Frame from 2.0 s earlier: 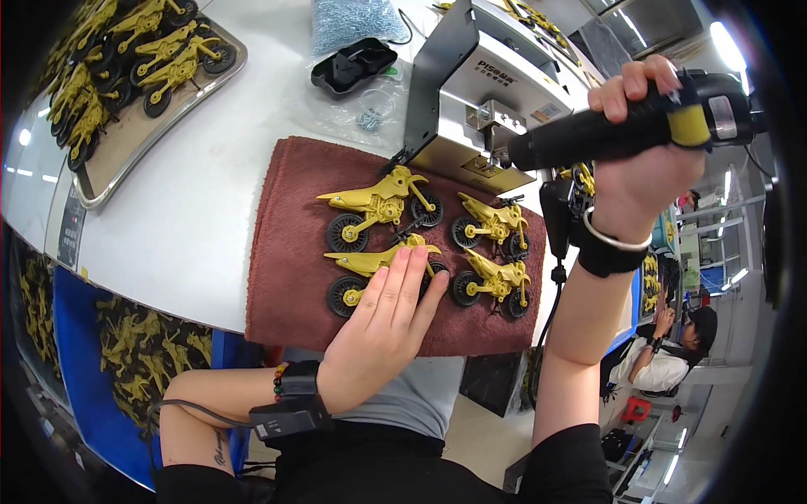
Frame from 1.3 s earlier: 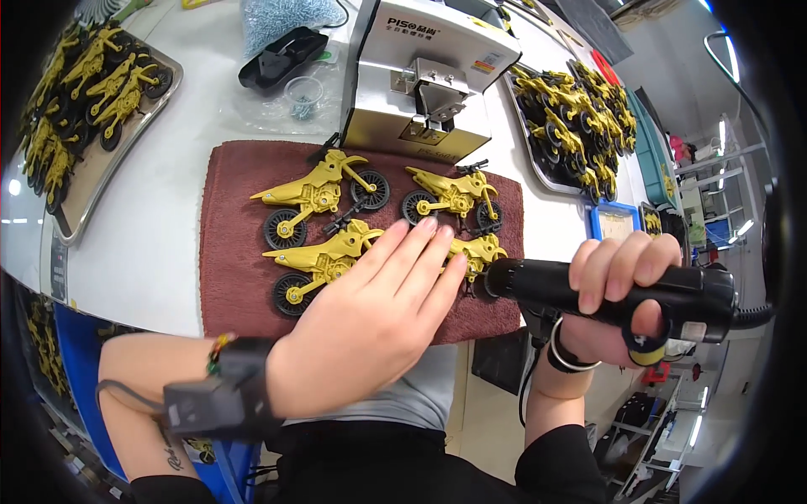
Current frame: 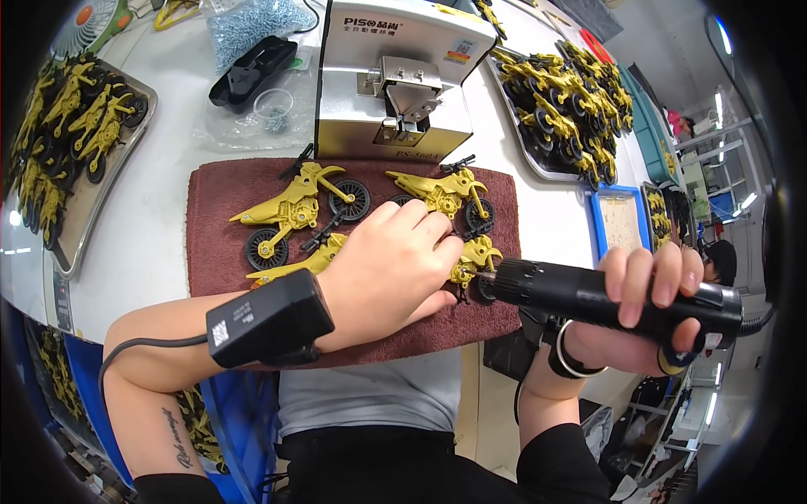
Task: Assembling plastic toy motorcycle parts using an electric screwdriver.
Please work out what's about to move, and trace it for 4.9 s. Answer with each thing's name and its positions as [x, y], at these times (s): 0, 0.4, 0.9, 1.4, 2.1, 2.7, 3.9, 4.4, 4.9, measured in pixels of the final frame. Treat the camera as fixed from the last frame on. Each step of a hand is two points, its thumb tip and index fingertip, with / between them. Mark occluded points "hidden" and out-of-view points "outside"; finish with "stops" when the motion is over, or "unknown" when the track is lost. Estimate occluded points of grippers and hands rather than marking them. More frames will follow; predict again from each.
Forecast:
black electric screwdriver: [612, 299] [617, 328] [606, 335] [613, 340] hidden hidden [612, 361] [622, 378] [626, 388]
left hand: [444, 296]/[452, 248] [462, 309]/[450, 296] [456, 306]/[446, 299] [457, 302]/[441, 299] [444, 312]/[427, 302] [443, 307]/[421, 304] [444, 308]/[420, 314] [436, 318]/[445, 302] [426, 322]/[440, 310]
right hand: [692, 341]/[691, 284] [704, 363]/[705, 321] [696, 375]/[698, 324] [698, 382]/[701, 336] unknown

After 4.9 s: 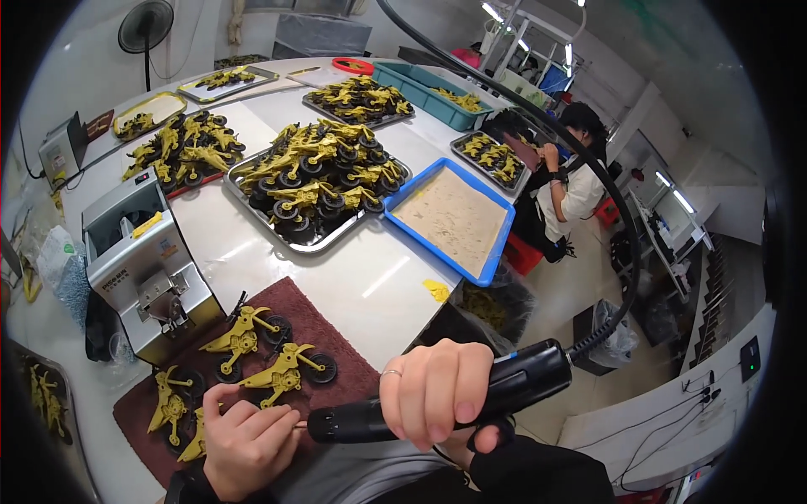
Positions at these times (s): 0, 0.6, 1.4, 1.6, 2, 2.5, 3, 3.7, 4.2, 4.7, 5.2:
black electric screwdriver: [439, 401] [397, 357] [274, 370] [270, 376] [215, 258] [127, 270] [253, 301] [274, 346] [351, 340] [401, 344] [372, 342]
left hand: [293, 428]/[291, 417] [288, 404]/[268, 377] [278, 404]/[277, 382] [280, 404]/[279, 382] [282, 404]/[283, 378] [279, 404]/[282, 376] [279, 406]/[283, 377] [277, 407]/[281, 377] [286, 407]/[274, 380] [290, 409]/[279, 409] [291, 408]/[277, 378]
right hand: [494, 445]/[469, 417] [477, 373]/[452, 310] [270, 405]/[286, 340] [278, 435]/[286, 353] [214, 133]/[167, 129] [67, 182]/[65, 187] [249, 245]/[233, 226] [283, 354]/[271, 302] [428, 335]/[402, 278] [495, 306]/[456, 273] [437, 339]/[417, 283]

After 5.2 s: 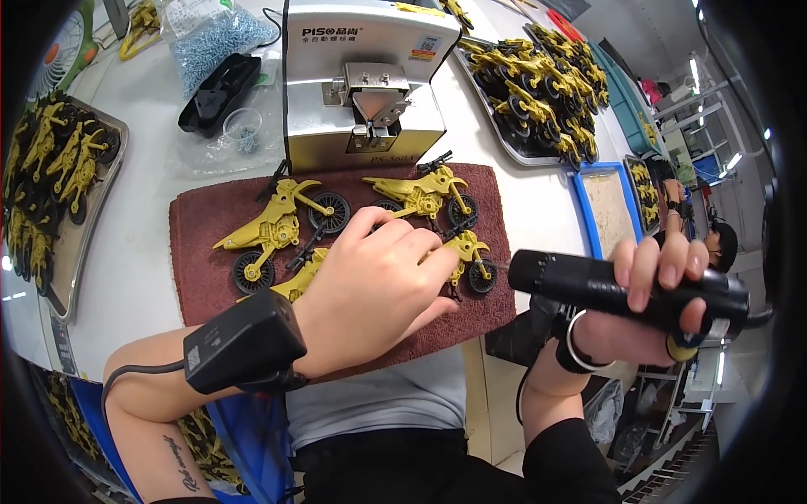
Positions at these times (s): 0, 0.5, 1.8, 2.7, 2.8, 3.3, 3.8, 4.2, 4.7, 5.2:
black electric screwdriver: [627, 289] [611, 224] [488, 3] [630, 283] [620, 278] [610, 279] [631, 280] [629, 287] [629, 307] [669, 167]
left hand: [439, 302]/[450, 263] [418, 294]/[437, 261] [420, 289]/[437, 257] unknown
right hand: [698, 317]/[697, 268] [655, 227]/[630, 172] unknown

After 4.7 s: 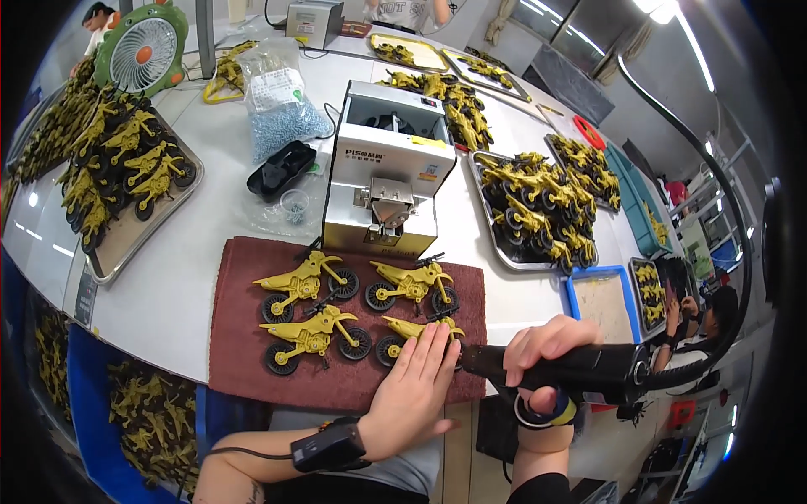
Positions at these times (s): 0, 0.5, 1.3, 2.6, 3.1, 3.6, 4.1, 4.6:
black electric screwdriver: [557, 369] [578, 253] [476, 154] [472, 346] [478, 170] [456, 277] [467, 292] [503, 258]
left hand: [450, 416]/[459, 344] [442, 384]/[460, 339] [445, 385]/[472, 346] stops
right hand: [535, 403]/[554, 347] [684, 230]/[657, 186] [506, 100]/[485, 99] [520, 382]/[538, 326] [562, 111]/[527, 95] [518, 247]/[510, 213] [502, 283]/[499, 249] [602, 222]/[578, 198]

